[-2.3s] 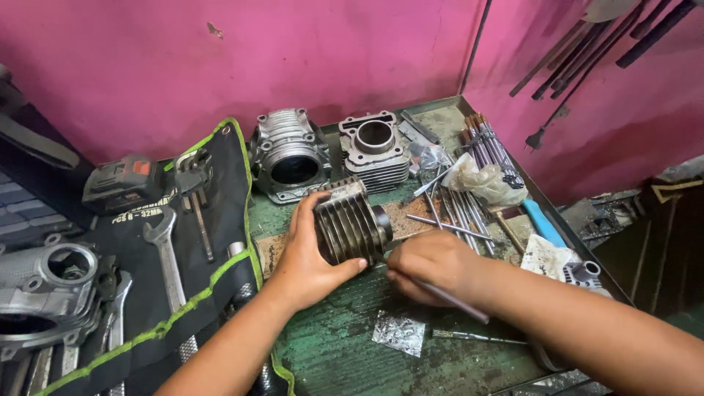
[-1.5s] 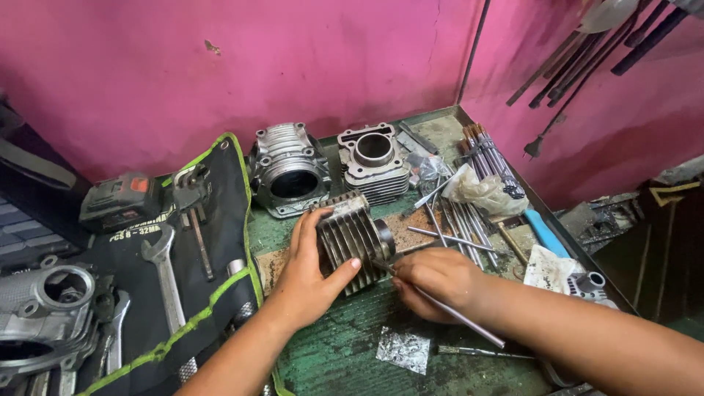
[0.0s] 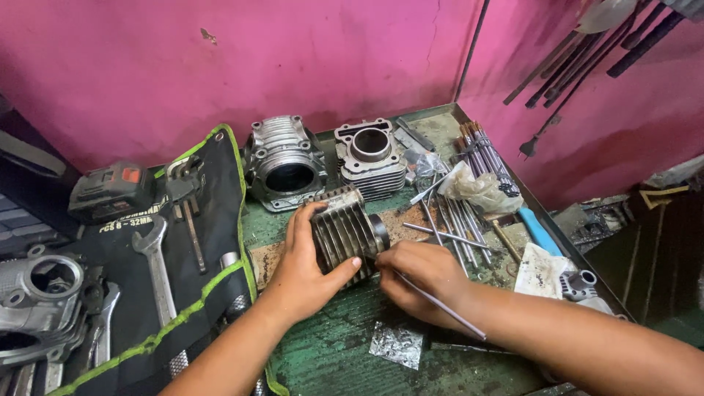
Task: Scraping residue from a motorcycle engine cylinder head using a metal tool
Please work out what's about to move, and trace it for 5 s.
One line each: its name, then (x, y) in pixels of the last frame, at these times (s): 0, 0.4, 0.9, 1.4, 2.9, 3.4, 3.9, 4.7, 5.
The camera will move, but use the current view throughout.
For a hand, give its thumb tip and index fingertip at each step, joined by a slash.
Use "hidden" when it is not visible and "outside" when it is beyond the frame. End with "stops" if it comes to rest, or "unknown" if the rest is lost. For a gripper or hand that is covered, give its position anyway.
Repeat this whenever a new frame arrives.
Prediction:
long thin metal scraper: (435, 301) (445, 274) (436, 291) (444, 277) (422, 294) (423, 297) (426, 289) (424, 318) (427, 317)
left hand: (354, 262)/(323, 206) (356, 264)/(325, 205) (356, 264)/(324, 205) (356, 263)/(325, 204) (354, 263)/(321, 202) (354, 262)/(321, 205) (352, 263)/(322, 204) (353, 266)/(338, 212) (354, 294)/(338, 215)
right hand: (382, 268)/(378, 264) (386, 258)/(381, 256) (378, 266)/(379, 259) (381, 261)/(393, 264) (375, 281)/(376, 279) (382, 282)/(373, 278) (380, 275)/(375, 278) (379, 283)/(374, 281) (379, 287)/(379, 285)

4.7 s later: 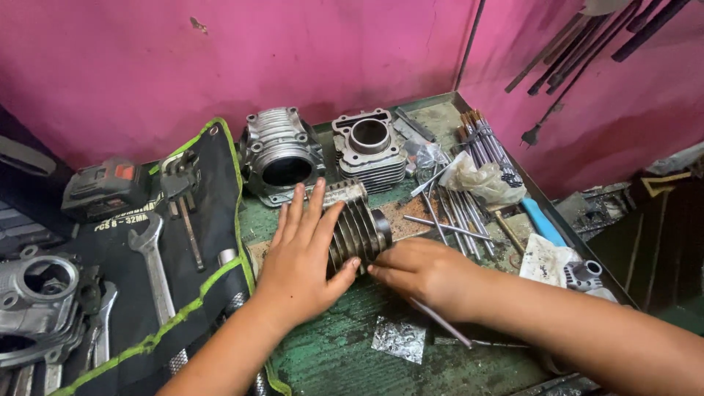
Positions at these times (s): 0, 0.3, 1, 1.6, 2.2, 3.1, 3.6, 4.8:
long thin metal scraper: (429, 312) (432, 312) (427, 322) (456, 305) (449, 280) (447, 293) (437, 304) (438, 301)
left hand: (356, 260)/(340, 205) (357, 288)/(339, 207) (354, 289)/(358, 224) (353, 287)/(353, 221) (353, 286)/(354, 222) (353, 288)/(355, 222) (354, 291)/(358, 224) (356, 287)/(354, 218)
right hand: (383, 277)/(377, 275) (383, 282)/(383, 280) (377, 295)/(378, 286) (390, 276)/(390, 279) (389, 266)/(391, 260) (389, 260)/(389, 254) (390, 267)/(393, 270) (389, 273)/(394, 276)

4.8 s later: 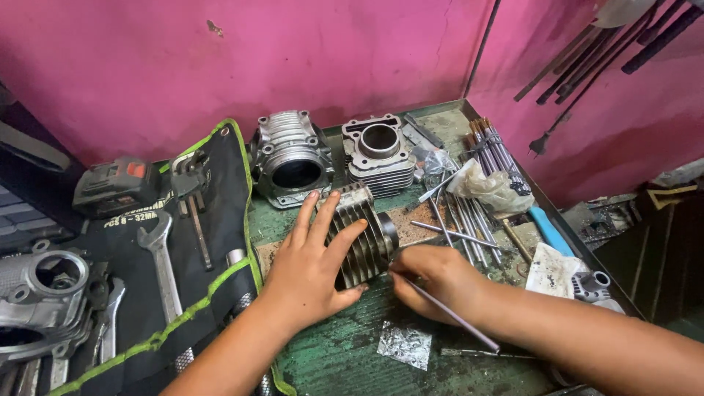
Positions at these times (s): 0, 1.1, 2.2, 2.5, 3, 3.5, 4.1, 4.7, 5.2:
long thin metal scraper: (444, 308) (445, 310) (447, 306) (456, 292) (454, 278) (473, 230) (466, 231) (458, 244) (456, 272)
left hand: (361, 292)/(361, 224) (363, 293)/(364, 224) (362, 294)/(361, 224) (361, 293)/(362, 223) (364, 293)/(362, 223) (367, 282)/(359, 225) (340, 286)/(360, 236) (365, 301)/(360, 233) (367, 301)/(362, 232)
right hand: (395, 279)/(400, 282) (398, 285)/(401, 290) (387, 288)/(380, 279) (392, 280)/(388, 274) (385, 277)/(385, 271) (405, 251)/(414, 253) (404, 250)/(405, 249) (392, 273)/(399, 273) (390, 290)/(395, 287)

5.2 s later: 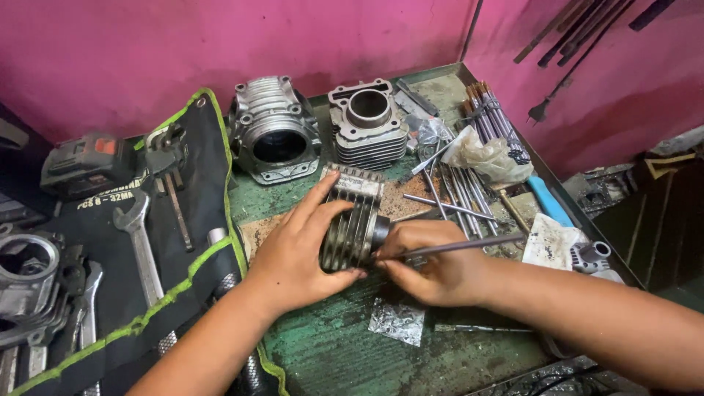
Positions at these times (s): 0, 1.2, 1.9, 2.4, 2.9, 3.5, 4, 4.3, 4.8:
long thin metal scraper: (451, 246) (452, 208) (457, 212) (455, 209) (449, 216) (445, 197) (445, 188) (455, 207) (452, 214)
right hand: (381, 268)/(386, 265) (385, 246)/(389, 243) (386, 243)/(392, 243) (384, 244)/(389, 242) (380, 247)/(387, 246) (380, 240)/(383, 237) (384, 227)/(385, 223) (385, 229)/(384, 230) (388, 226)/(386, 223)

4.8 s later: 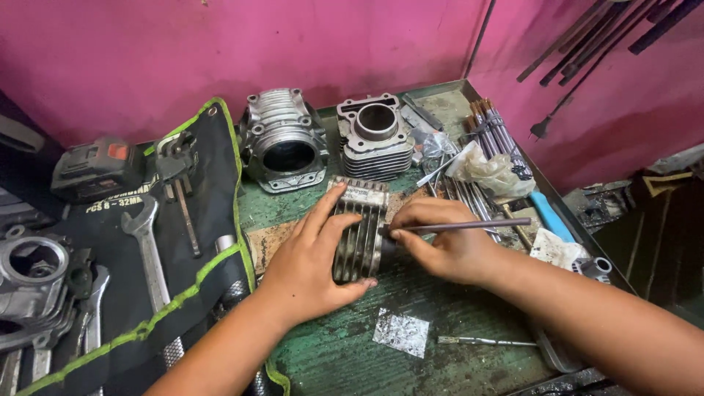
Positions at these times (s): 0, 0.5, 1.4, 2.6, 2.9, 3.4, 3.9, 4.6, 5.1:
long thin metal scraper: (458, 225) (464, 234) (466, 306) (465, 229) (473, 230) (471, 268) (462, 251) (459, 239) (458, 235)
left hand: (371, 289)/(358, 220) (371, 287)/(358, 220) (366, 289)/(358, 219) (370, 286)/(359, 218) (377, 285)/(346, 201) (355, 249)/(333, 197) (367, 256)/(335, 195) stops
right hand: (394, 236)/(392, 233) (394, 253)/(394, 248) (398, 279)/(392, 287) (398, 218)/(406, 218) (406, 207)/(405, 200) (396, 251)/(391, 248) (392, 244)/(389, 247) (391, 237)/(391, 241) (393, 229)/(391, 236)

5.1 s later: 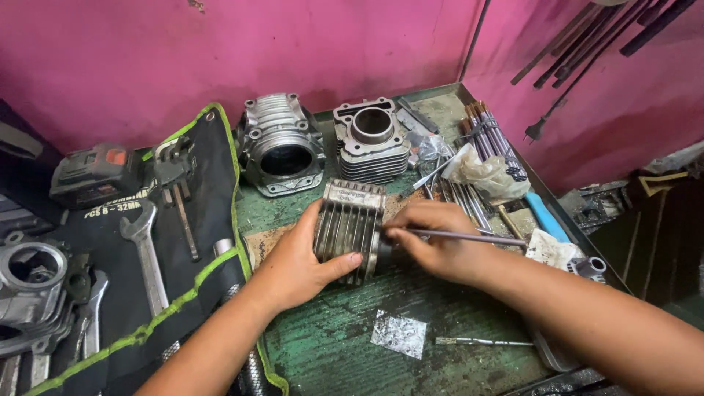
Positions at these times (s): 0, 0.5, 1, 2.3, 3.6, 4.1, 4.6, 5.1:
dirty finned engine cylinder with green gasket: (350, 231) (349, 232) (341, 231) (368, 222) (365, 252) (370, 256) (369, 248) (361, 242)
long thin metal scraper: (454, 235) (455, 250) (447, 238) (452, 257) (437, 274) (441, 268) (448, 264) (489, 235)
left hand: (362, 257)/(335, 198) (351, 240)/(334, 204) (340, 246)/(320, 206) (312, 211)/(333, 227) (364, 303)/(354, 206) (368, 317)/(362, 210) (371, 303)/(359, 213) (392, 299)/(345, 216)
right hand: (390, 231)/(388, 238) (384, 255)/(385, 259) (387, 216)/(395, 205) (397, 231)/(436, 214) (388, 262)/(410, 240) (392, 260)/(411, 231) (390, 253)/(416, 229) (429, 212)/(405, 217)

